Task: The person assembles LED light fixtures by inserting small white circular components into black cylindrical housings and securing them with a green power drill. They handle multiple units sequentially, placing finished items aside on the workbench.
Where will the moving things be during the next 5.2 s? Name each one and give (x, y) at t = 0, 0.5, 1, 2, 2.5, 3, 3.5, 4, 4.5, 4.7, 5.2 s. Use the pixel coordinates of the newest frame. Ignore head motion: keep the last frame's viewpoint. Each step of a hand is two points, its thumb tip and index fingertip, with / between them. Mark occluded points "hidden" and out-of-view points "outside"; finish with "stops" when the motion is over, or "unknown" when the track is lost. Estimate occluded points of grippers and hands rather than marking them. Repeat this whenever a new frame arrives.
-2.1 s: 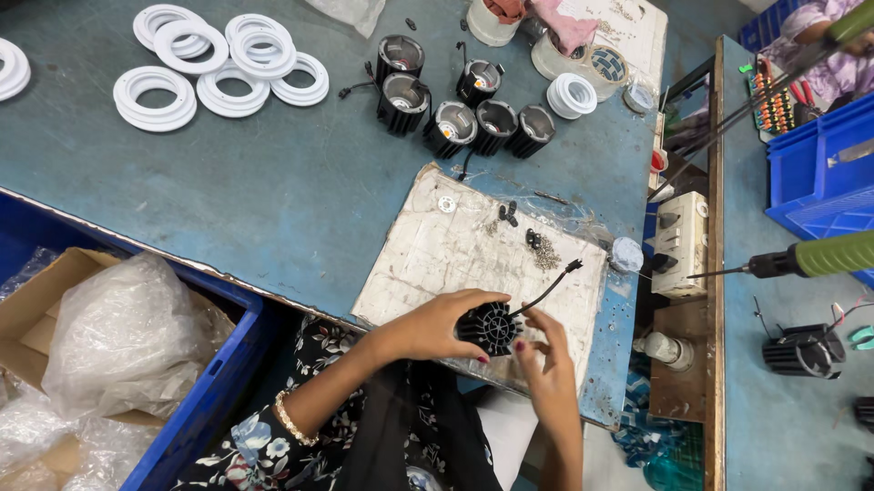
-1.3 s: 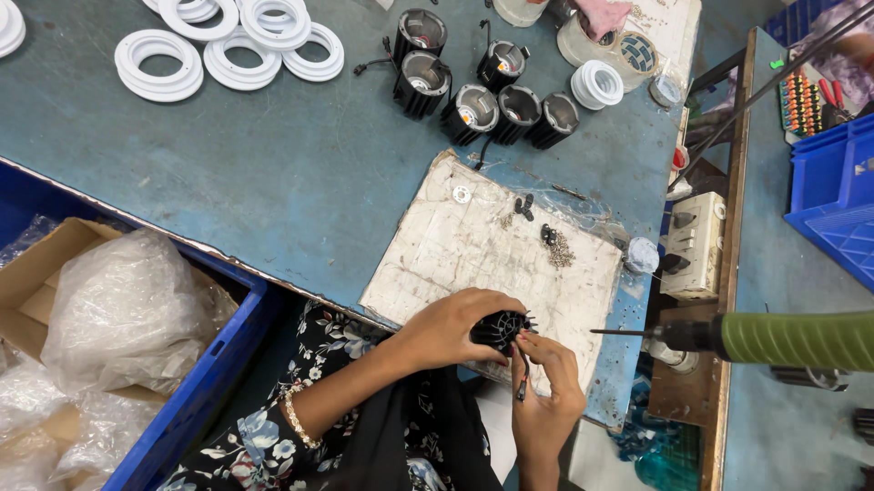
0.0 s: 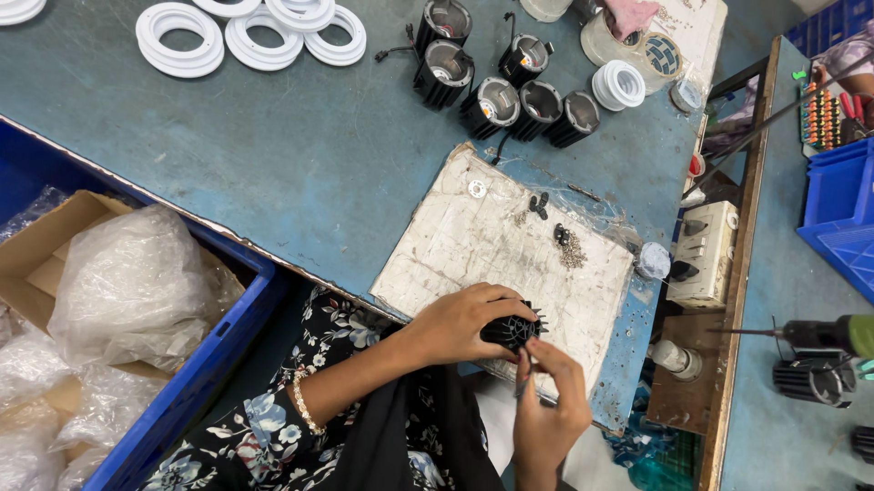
small black cable clip: hidden hidden hidden hidden (558, 246) (534, 336) (522, 331) (524, 334) (524, 332) (525, 332) hidden
left hand: (519, 361)/(530, 319) (507, 354)/(531, 316) (517, 363)/(534, 324) (516, 366)/(531, 325) (514, 364)/(531, 319) (511, 363)/(527, 324) (514, 339)/(525, 323) stops
right hand: (522, 355)/(535, 345) (503, 366)/(512, 357) (501, 370)/(512, 361) (538, 211)/(536, 197) (558, 253)/(561, 246) (532, 347)/(538, 340) (527, 350)/(532, 341) (528, 349)/(535, 335) (526, 342)/(531, 331) (525, 342)/(530, 333) (567, 318)/(559, 316)

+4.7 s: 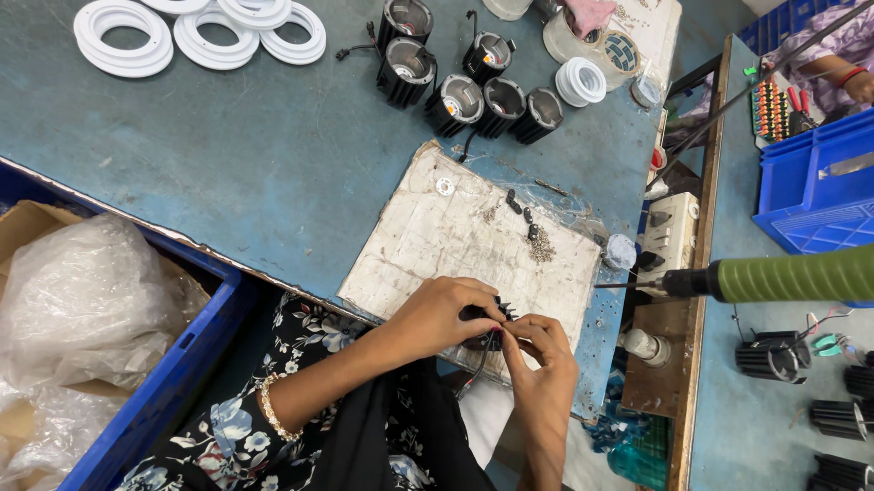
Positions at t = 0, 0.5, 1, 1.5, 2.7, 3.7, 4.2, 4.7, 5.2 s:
small silver screw: hidden hidden hidden (536, 262) (618, 326) (603, 321) hidden hidden hidden
right hand: (502, 334)/(506, 326) (541, 308)/(534, 306) (550, 276)/(550, 270) (538, 267)/(544, 267) (625, 331)/(622, 316) (608, 323)/(611, 318) (870, 291)/(846, 269) (751, 343)/(761, 332) (556, 245)/(558, 240)

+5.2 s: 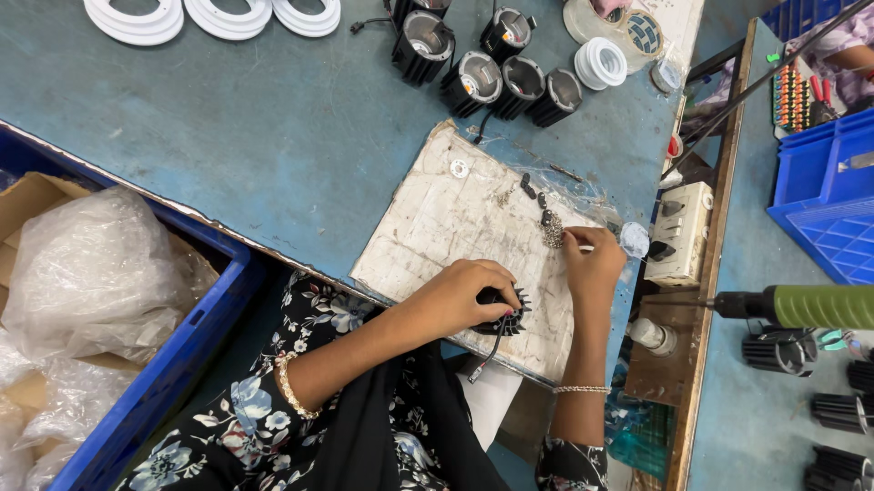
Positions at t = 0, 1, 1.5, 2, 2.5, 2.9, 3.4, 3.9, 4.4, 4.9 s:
green power drill: (803, 306) (803, 306) (803, 306) (803, 306) (803, 306) (803, 306) outside (807, 353) (742, 329) (721, 327)
small silver screw: (564, 232) (606, 285) (641, 291) (645, 303) (626, 291) hidden hidden hidden hidden hidden
right hand: (568, 233)/(570, 228) (612, 287)/(610, 282) (642, 294)/(642, 297) (646, 306)/(651, 314) (627, 294)/(635, 294) (668, 312)/(658, 298) outside outside/(776, 327) (855, 437)/(734, 324) (843, 444)/(699, 316)

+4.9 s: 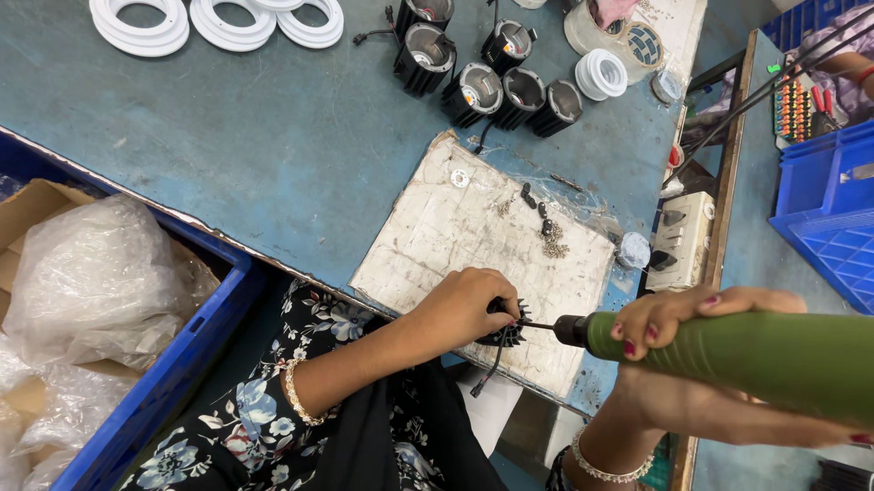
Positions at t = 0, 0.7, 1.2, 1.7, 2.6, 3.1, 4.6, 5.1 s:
green power drill: (731, 352) (750, 345) (747, 341) (748, 342) (868, 397) outside outside (860, 407)
small silver screw: hidden hidden hidden hidden hidden hidden (530, 352) (528, 326)
left hand: (508, 322)/(509, 316) (509, 320)/(511, 314) (510, 320)/(510, 313) (510, 320)/(510, 313) (548, 236)/(545, 232) (548, 237)/(543, 228) (533, 362)/(525, 351) (520, 335)/(521, 328)
right hand: (855, 466)/(706, 331) (871, 423)/(712, 314) (862, 428)/(719, 317) (837, 423)/(715, 318) outside/(799, 353) outside/(777, 345) outside/(792, 395) outside/(742, 342)

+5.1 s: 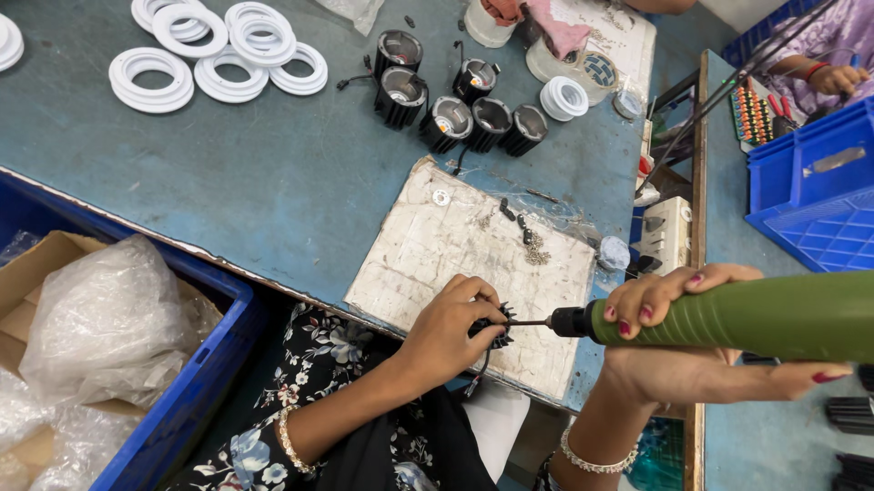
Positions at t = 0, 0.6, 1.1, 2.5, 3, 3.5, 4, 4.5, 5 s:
green power drill: (724, 318) (687, 299) (659, 305) (665, 294) (652, 295) (644, 288) (637, 287) (634, 281) (627, 275)
left hand: (499, 332)/(499, 326) (467, 332)/(492, 317) (489, 356)/(495, 275) (488, 355)/(496, 309) (490, 350)/(492, 310) (491, 354)/(491, 314) (491, 353)/(491, 314) (492, 352)/(490, 313) (492, 354)/(491, 307)
right hand: (822, 400)/(685, 310) (757, 364)/(659, 288) (716, 363)/(638, 289) (737, 352)/(651, 283) (721, 355)/(644, 289) (710, 343)/(633, 279) (702, 343)/(630, 279) (702, 335)/(625, 271) (684, 328)/(613, 263)

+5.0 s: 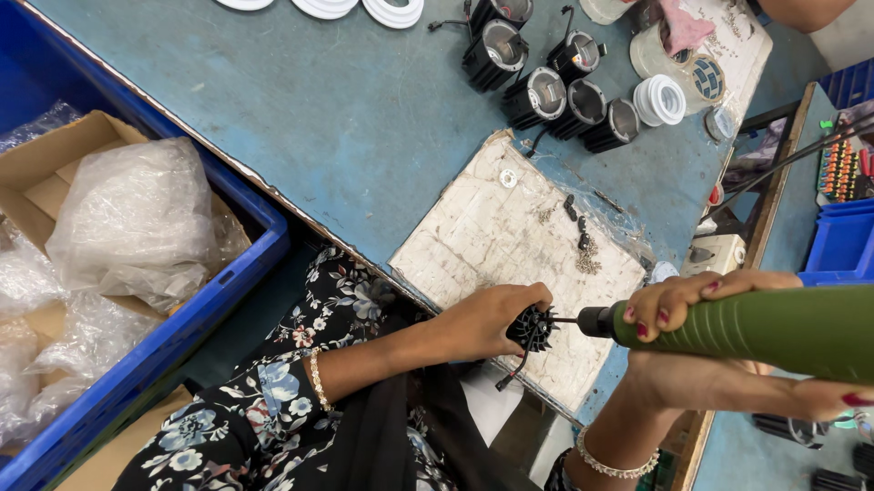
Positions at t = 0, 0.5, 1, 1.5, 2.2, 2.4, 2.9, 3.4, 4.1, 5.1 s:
green power drill: (737, 329) (750, 351) (745, 352) (742, 361) (765, 378) (778, 403) (714, 420) (688, 390) (669, 384) (747, 402)
right hand: (818, 419)/(710, 306) outside/(752, 339) (870, 463)/(749, 337) (847, 472)/(737, 338) (872, 484)/(774, 372) outside/(830, 386) (817, 455)/(806, 461) (762, 417)/(753, 421) (761, 413)/(730, 419) (825, 436)/(723, 410)

